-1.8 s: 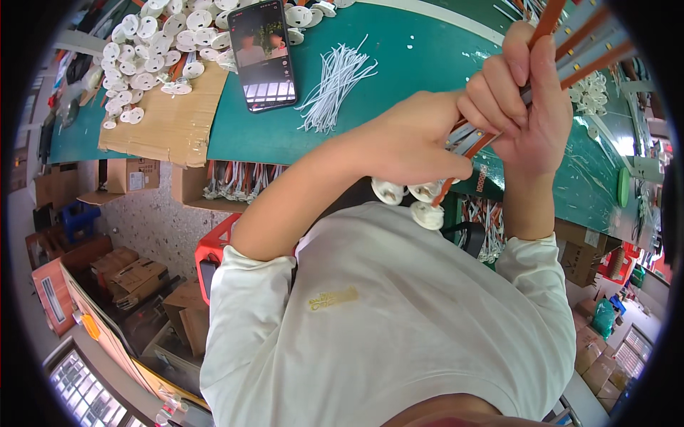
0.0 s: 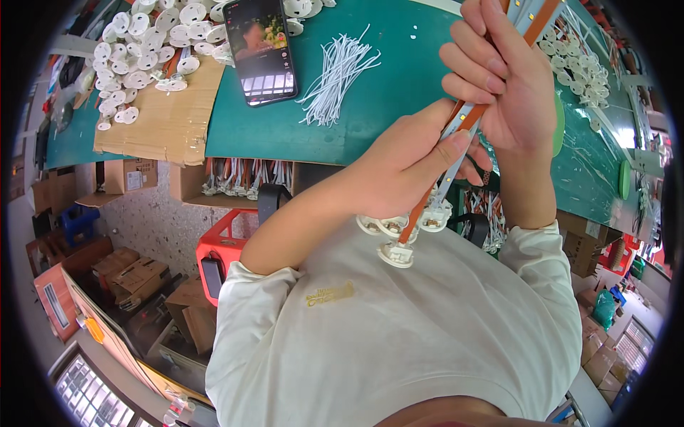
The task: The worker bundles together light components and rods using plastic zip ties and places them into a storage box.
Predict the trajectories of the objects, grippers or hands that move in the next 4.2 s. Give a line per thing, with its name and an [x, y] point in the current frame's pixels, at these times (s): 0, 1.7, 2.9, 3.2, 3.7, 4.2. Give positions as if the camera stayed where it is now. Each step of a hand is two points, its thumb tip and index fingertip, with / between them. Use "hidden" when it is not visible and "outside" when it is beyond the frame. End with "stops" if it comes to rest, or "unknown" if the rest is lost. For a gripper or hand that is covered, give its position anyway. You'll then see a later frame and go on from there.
bundle of orange and white LED strips with round white bases: [468, 115] [326, 134] [258, 144] [261, 146] [291, 144] [382, 139]
white tie: hidden hidden hidden hidden [349, 23] [352, 134]
left hand: [462, 117]/[469, 132] [315, 136]/[355, 162] [246, 149]/[287, 168] [254, 151]/[291, 170] [283, 145]/[317, 166] [380, 151]/[393, 130]
right hand: outside/[482, 28] [401, 21]/[396, 24] [377, 51]/[371, 45] [364, 72]/[355, 68] [353, 14]/[343, 9] [408, 132]/[392, 123]

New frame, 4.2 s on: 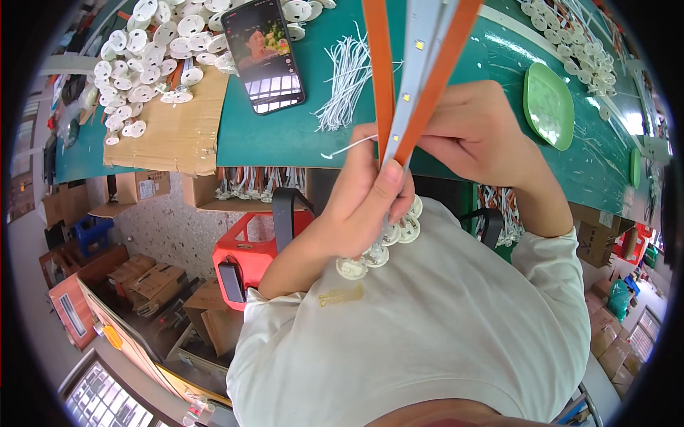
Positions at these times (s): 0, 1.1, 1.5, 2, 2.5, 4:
bundle of orange and white LED strips with round white bases: [392, 144] [383, 144] [372, 135] [377, 130] [397, 141] [428, 144]
white tie: [361, 141] [360, 144] [356, 135] [373, 137] [411, 152] [426, 154]
left hand: [391, 158]/[403, 134] [384, 158]/[404, 127] [376, 147]/[391, 131] [389, 149]/[398, 129] [395, 156]/[419, 129] [427, 159]/[431, 144]
right hand: [418, 135]/[402, 128] [415, 162]/[428, 151] [391, 169]/[400, 159] [408, 171]/[398, 140] [423, 158]/[416, 143] [443, 176]/[437, 154]

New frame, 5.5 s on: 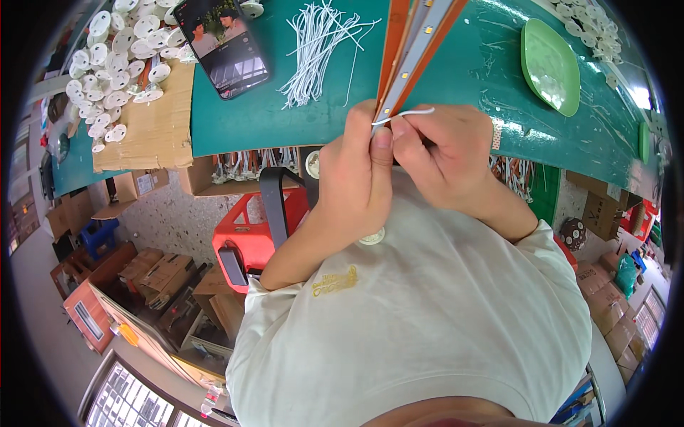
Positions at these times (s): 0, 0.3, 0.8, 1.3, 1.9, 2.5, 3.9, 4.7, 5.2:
bundle of orange and white LED strips with round white bases: [385, 113] [365, 105] [372, 111] [369, 111] [375, 111] [370, 105] [368, 111] [368, 113] [383, 119]
white tie: [393, 117] [380, 109] [374, 120] [377, 120] [379, 120] [377, 115] [374, 122] [374, 123] [385, 129]
left hand: [385, 130]/[386, 106] [364, 121]/[377, 120] [371, 130]/[377, 116] [369, 129]/[376, 113] [372, 126]/[365, 99] [367, 123]/[366, 106] [366, 129]/[374, 115] [365, 128]/[371, 115] [377, 136]/[382, 121]
right hand: [395, 125]/[400, 127] [423, 90]/[425, 82] [407, 140]/[397, 128] [393, 128]/[398, 118] [399, 108]/[392, 133] [386, 129]/[388, 113] [390, 130]/[393, 122] [392, 135]/[393, 113] [399, 128]/[394, 130]

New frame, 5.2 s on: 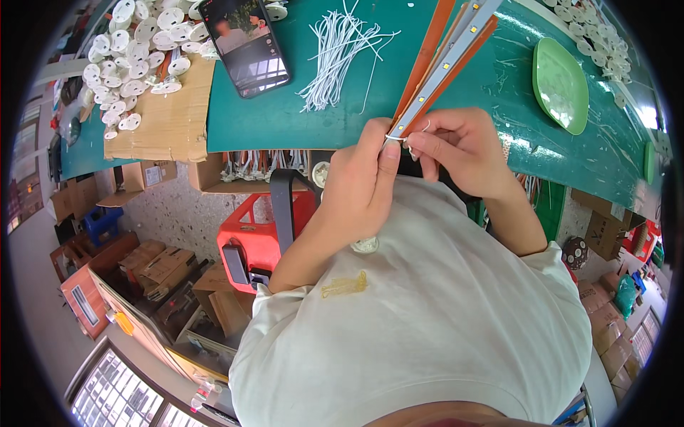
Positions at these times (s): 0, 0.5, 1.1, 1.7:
bundle of orange and white LED strips with round white bases: [400, 128] [381, 117] [396, 125] [387, 120]
white tie: [401, 139] [388, 129] [403, 138] [387, 130]
left hand: [394, 144]/[398, 130] [374, 131]/[382, 122] [390, 139]/[397, 133] [383, 134]/[391, 129]
right hand: [414, 138]/[410, 140] [407, 134]/[413, 109] [402, 142]/[402, 143] [412, 136]/[412, 121]

